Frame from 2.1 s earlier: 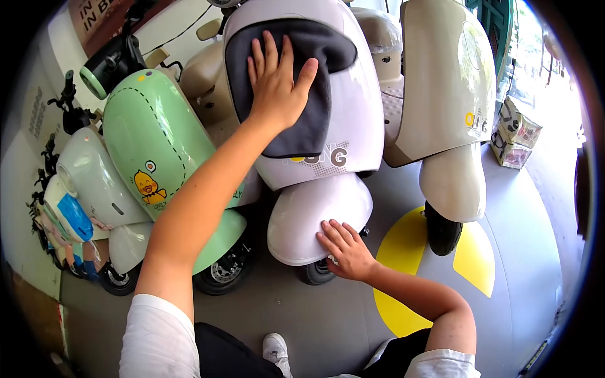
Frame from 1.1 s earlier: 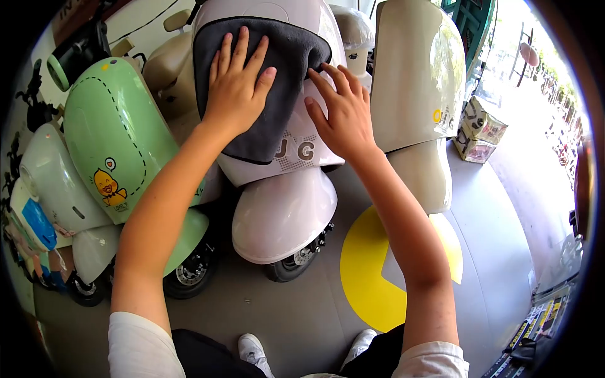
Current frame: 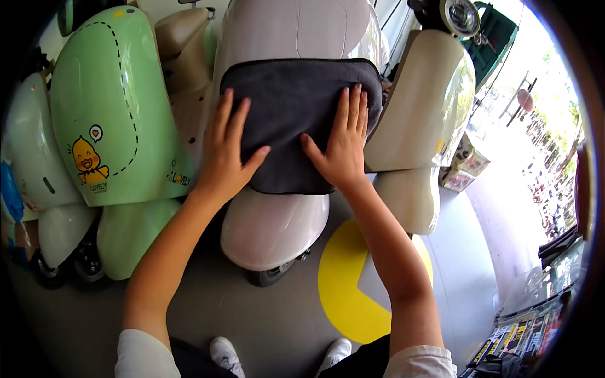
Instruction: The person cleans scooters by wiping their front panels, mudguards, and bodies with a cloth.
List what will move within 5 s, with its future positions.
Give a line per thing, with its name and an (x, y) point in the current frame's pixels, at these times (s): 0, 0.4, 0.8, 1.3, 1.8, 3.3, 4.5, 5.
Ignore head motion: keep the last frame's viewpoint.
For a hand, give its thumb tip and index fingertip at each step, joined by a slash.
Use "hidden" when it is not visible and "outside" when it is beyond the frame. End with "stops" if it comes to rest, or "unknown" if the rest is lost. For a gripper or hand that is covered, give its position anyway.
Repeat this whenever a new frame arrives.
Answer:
gray and yellow cleaning cloth: (297, 121) (342, 33) (234, 53) (236, 156) (245, 37) (264, 166) (173, 111) (121, 203)
left hand: (264, 145)/(245, 97) (242, 132)/(209, 101) (195, 123)/(206, 114) (186, 133)/(202, 129) (215, 130)/(209, 117) (197, 136)/(208, 133) (136, 114)/(131, 107) (86, 131)/(72, 122)
right hand: (305, 134)/(350, 88) (333, 14)/outside (214, 42)/(226, 23) (221, 172)/(212, 140) (232, 19)/outside (270, 163)/(288, 117) (186, 108)/(189, 57) (131, 208)/(107, 184)

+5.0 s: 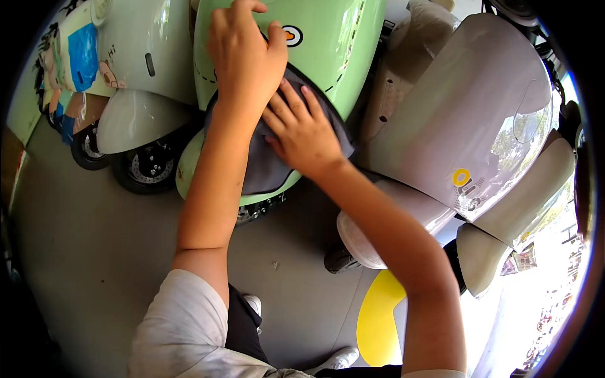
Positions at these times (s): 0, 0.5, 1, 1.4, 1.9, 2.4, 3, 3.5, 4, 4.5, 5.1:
gray and yellow cleaning cloth: (274, 132) (302, 75) (282, 5) outside outside outside (220, 6) (150, 40) (151, 71) (160, 51) (157, 28)
left hand: (275, 24)/(259, 2) (248, 25)/(220, 15) (224, 95)/(208, 71) outside (151, 340)/(153, 338) (101, 56)/(101, 49) (102, 52)/(113, 48) (106, 53)/(115, 48) (105, 64)/(117, 56) (104, 64)/(116, 56) (111, 65)/(126, 57)
right hand: (269, 139)/(257, 98) (330, 37)/outside outside outside outside outside outside (154, 24)/outside (156, 37)/(170, 13) (158, 35)/(175, 9) outside

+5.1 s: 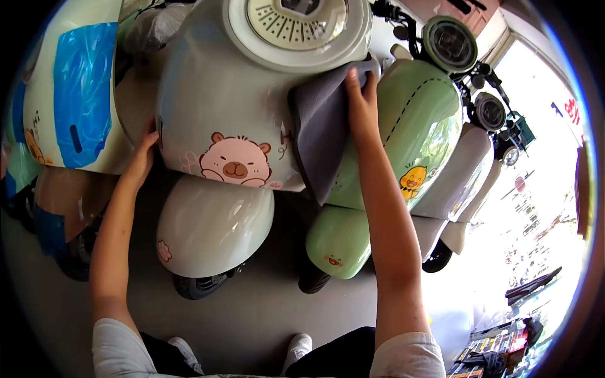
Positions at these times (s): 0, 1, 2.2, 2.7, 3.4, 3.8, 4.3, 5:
gray and yellow cleaning cloth: (326, 121) (250, 24) (270, 111) (288, 132) (231, 138) (195, 160) (192, 222) (218, 220)
left hand: (154, 131)/(158, 116) (150, 130)/(162, 115) (148, 137)/(167, 132) (147, 138)/(165, 133) (140, 135)/(164, 134) (126, 126)/(146, 132) (120, 125)/(135, 127) (218, 257)/(206, 251)
right hand: (348, 70)/(364, 64) outside (266, 27)/outside (316, 80)/(354, 51) (141, 114)/(139, 68) (143, 171)/(138, 140) (165, 230)/(168, 207) (221, 215)/(207, 188)

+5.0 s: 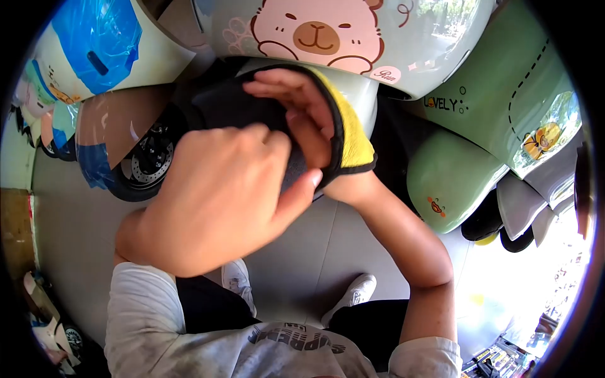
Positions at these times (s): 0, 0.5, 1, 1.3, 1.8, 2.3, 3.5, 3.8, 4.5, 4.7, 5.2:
gray and yellow cleaning cloth: (284, 123) (295, 136) (296, 138) (295, 137) (303, 138) (313, 140) (307, 145) (310, 148) (306, 137) (311, 126) (315, 142)
left hand: (279, 184)/(260, 173) (307, 145)/(277, 63) (306, 119)/(281, 41) (284, 111)/(269, 45) (310, 117)/(286, 44) (346, 155)/(377, 104) (293, 125)/(294, 58) (300, 127)/(302, 61) (346, 171)/(372, 139) (357, 151)/(377, 119) (356, 150)/(372, 128)
right hand: (290, 115)/(266, 71) (370, 97)/(342, 95) (440, 108)/(432, 99) (473, 55)/(457, 37) (474, 42)/(450, 19) (473, 41)/(446, 17) (415, 154)/(426, 148) (408, 160)/(421, 159) (410, 156)/(421, 158) (413, 156)/(422, 157) (405, 151)/(410, 148)

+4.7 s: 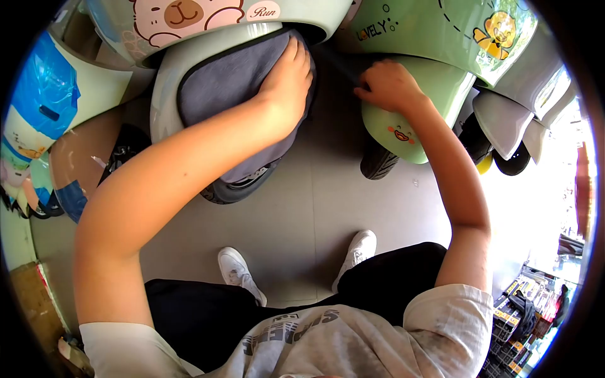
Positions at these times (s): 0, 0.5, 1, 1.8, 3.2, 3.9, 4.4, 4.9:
gray and yellow cleaning cloth: (241, 94) (235, 104) (240, 109) (325, 33) outside hidden hidden (161, 12)
left hand: (295, 103)/(305, 66) (281, 98)/(289, 71) (219, 82)/(209, 52) (284, 47)/(303, 21) (87, 26)/(104, 18) (96, 31)/(110, 15) unknown
right hand: (360, 91)/(372, 91) (347, 88)/(353, 84) (289, 88)/(307, 70) (369, 11)/outside unknown

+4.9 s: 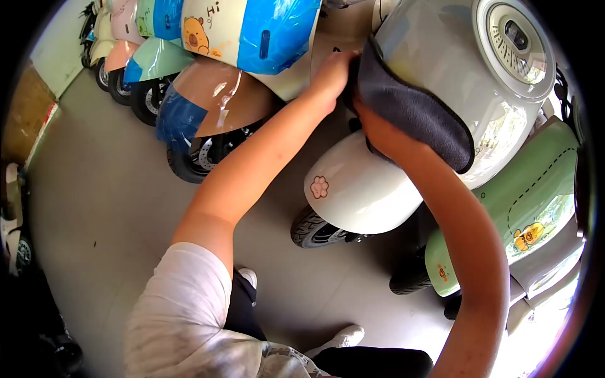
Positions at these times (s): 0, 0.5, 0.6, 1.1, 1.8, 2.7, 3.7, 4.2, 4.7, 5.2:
gray and yellow cleaning cloth: (411, 109) (444, 81) (438, 83) (448, 108) (167, 126) (172, 95) (186, 94) (197, 105) (198, 118) (203, 121)
left hand: (354, 49)/(362, 59) (396, 88)/(394, 64) (414, 98)/(404, 60) (446, 91)/(427, 49) (148, 82)/(173, 77) (163, 69)/(162, 68) (201, 109)/(169, 75) (206, 115)/(186, 99) (209, 122)/(183, 106) (208, 127)/(197, 111)
right hand: (367, 111)/(357, 86) (425, 74)/(409, 39) (440, 80)/(425, 43) (464, 142)/(466, 119) (436, 222)/(436, 215) stops

